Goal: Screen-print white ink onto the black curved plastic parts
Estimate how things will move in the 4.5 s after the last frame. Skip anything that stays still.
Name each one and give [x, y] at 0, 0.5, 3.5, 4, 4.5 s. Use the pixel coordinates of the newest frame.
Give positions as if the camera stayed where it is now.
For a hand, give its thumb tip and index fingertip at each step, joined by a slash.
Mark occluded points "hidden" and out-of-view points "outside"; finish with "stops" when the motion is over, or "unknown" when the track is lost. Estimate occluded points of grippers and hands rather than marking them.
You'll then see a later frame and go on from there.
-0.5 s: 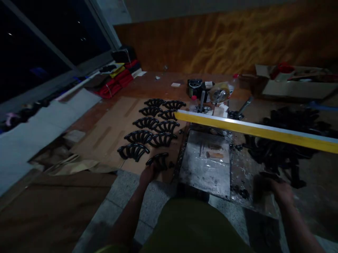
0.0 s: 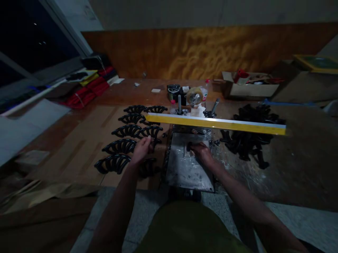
aluminium screen frame with green mesh: [206, 123] [196, 157] [200, 123] [200, 123] hidden
black curved plastic part: [192, 146] hidden [132, 170] stops
left hand: [149, 137]/[152, 143] [164, 139]/[170, 141] [136, 171]/[135, 178] [148, 133]/[152, 138] unknown

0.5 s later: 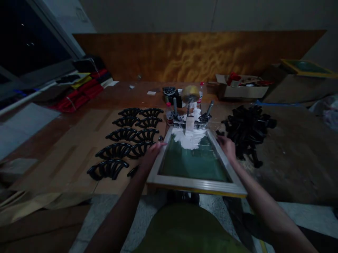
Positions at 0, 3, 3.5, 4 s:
aluminium screen frame with green mesh: [192, 159] [195, 125] [195, 125] hidden
left hand: [161, 142]/[166, 144] [133, 176]/[131, 183] [144, 136]/[148, 141] unknown

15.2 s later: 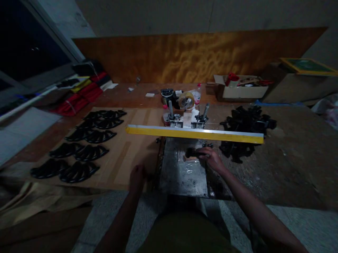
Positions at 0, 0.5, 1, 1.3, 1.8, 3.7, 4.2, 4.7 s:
aluminium screen frame with green mesh: [192, 134] [194, 129] [187, 166] [184, 165] [185, 166] [190, 133] [190, 133] [186, 165]
small wooden squeegee: [187, 119] [187, 119] [187, 119] [187, 136] [180, 154] [187, 123] stops
black curved plastic part: [194, 153] [187, 152] hidden hidden hidden [146, 164] [142, 167] [142, 167]
black curved plastic part: hidden hidden hidden hidden hidden [230, 150] [189, 153] hidden
right hand: [201, 156]/[197, 153] [181, 160]/[178, 151] [210, 144]/[207, 139] [188, 136]/[185, 133] [188, 156]/[185, 156] [233, 153]/[228, 150] [192, 156]/[189, 153] [212, 140]/[210, 135]

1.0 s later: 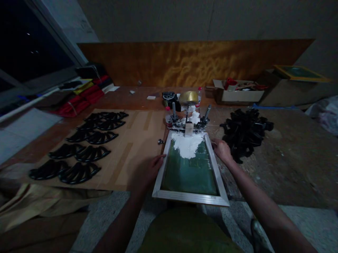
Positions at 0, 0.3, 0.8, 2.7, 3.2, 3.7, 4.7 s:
aluminium screen frame with green mesh: [189, 166] [186, 165] [188, 165] [196, 130] [196, 130] [191, 162] [188, 165]
small wooden squeegee: [189, 129] [191, 135] [186, 153] [192, 122] [192, 122] [192, 122] [187, 153]
black curved plastic part: hidden hidden hidden [230, 150] [192, 153] hidden hidden
left hand: [162, 158]/[165, 156] [166, 161]/[166, 157] [167, 161]/[166, 157] [148, 165]/[148, 166] [153, 137]/[156, 141] [158, 149]/[164, 150] [165, 161]/[165, 156]
right hand: [212, 144]/[209, 139] [191, 137]/[188, 133] [191, 156]/[188, 155] [234, 154]/[229, 150] [194, 156]/[191, 153] [214, 140]/[212, 135] [192, 154]/[187, 153]

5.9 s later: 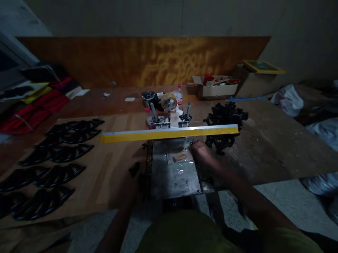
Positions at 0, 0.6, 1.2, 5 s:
aluminium screen frame with green mesh: [172, 133] [172, 133] [177, 165] [173, 167]
small wooden squeegee: [174, 121] [174, 121] [174, 121] [163, 137]
black curved plastic part: [142, 183] [130, 177] stops
black curved plastic part: hidden [184, 149] hidden [133, 175]
left hand: [138, 174]/[140, 174] [127, 159]/[132, 164] [141, 159]/[149, 158] [151, 167]/[150, 160]
right hand: [194, 152]/[190, 152] [186, 152]/[185, 149] [196, 140]/[194, 135] [176, 136]/[171, 128]

